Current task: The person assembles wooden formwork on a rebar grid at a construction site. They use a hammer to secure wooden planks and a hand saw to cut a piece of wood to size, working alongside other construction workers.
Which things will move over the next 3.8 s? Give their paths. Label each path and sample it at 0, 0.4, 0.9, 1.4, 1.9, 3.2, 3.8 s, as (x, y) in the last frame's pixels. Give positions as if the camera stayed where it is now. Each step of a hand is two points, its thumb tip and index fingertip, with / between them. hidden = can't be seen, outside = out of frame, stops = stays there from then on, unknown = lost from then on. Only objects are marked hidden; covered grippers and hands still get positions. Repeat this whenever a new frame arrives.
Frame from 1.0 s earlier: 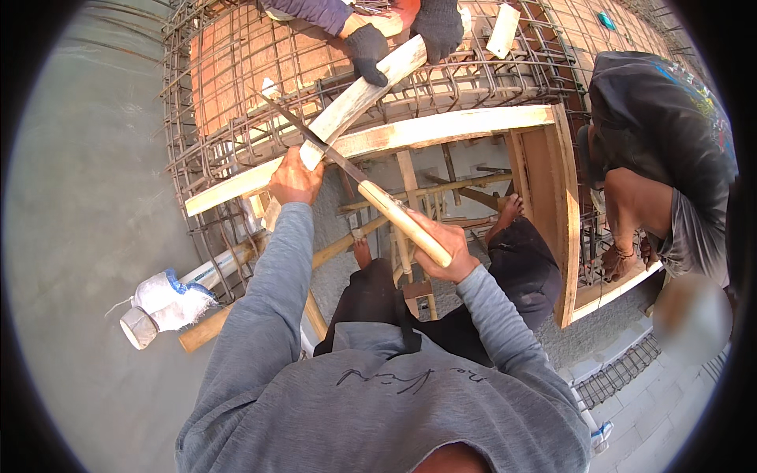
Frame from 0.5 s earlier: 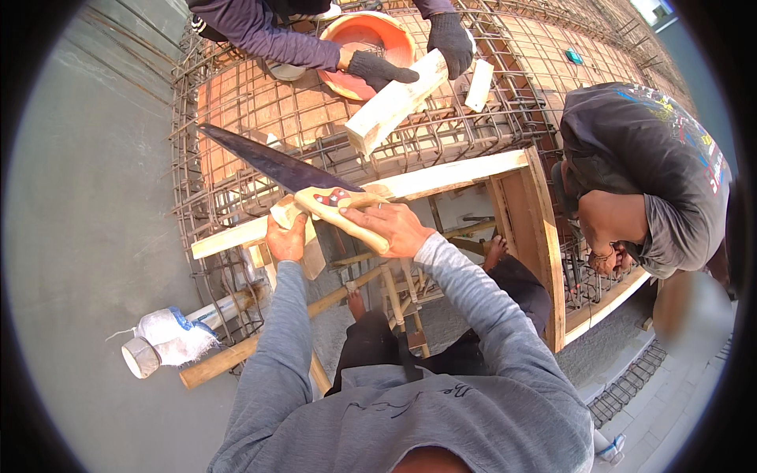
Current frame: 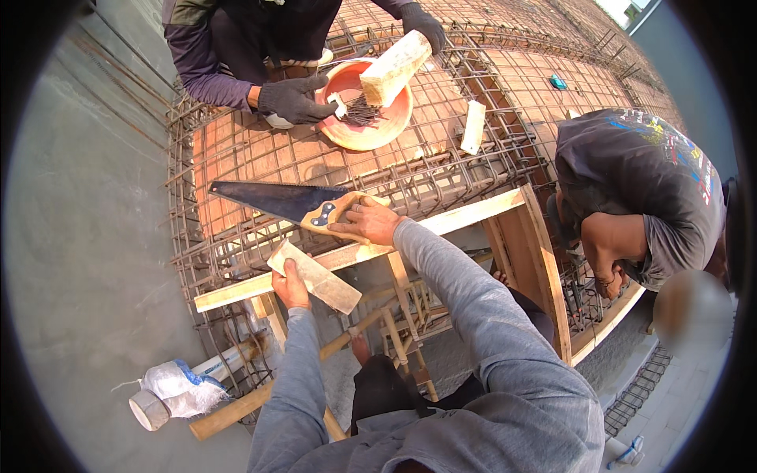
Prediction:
short wooden block: (315, 278) (317, 273) (324, 271) (330, 271) (331, 268) (307, 268) (363, 262)
longer wooden plank piece: (396, 67) (396, 67) (377, 47) (374, 48) (383, 52) (441, 87) hidden
claw hammer with red grip: hidden hidden (279, 56) (279, 56) (279, 56) (555, 296) (562, 298)
left hand: (289, 260)/(287, 251) (280, 254)/(288, 249) (290, 253)/(293, 248) (295, 254)/(297, 250) (298, 251)/(300, 246) (274, 239)/(286, 236) (364, 245)/(347, 217)
right hand: (350, 232)/(327, 227) (369, 221)/(345, 206) (396, 65)/(392, 60) (375, 53)/(369, 48) (379, 45)/(360, 26) (540, 311)/(552, 302) (548, 307)/(563, 296)

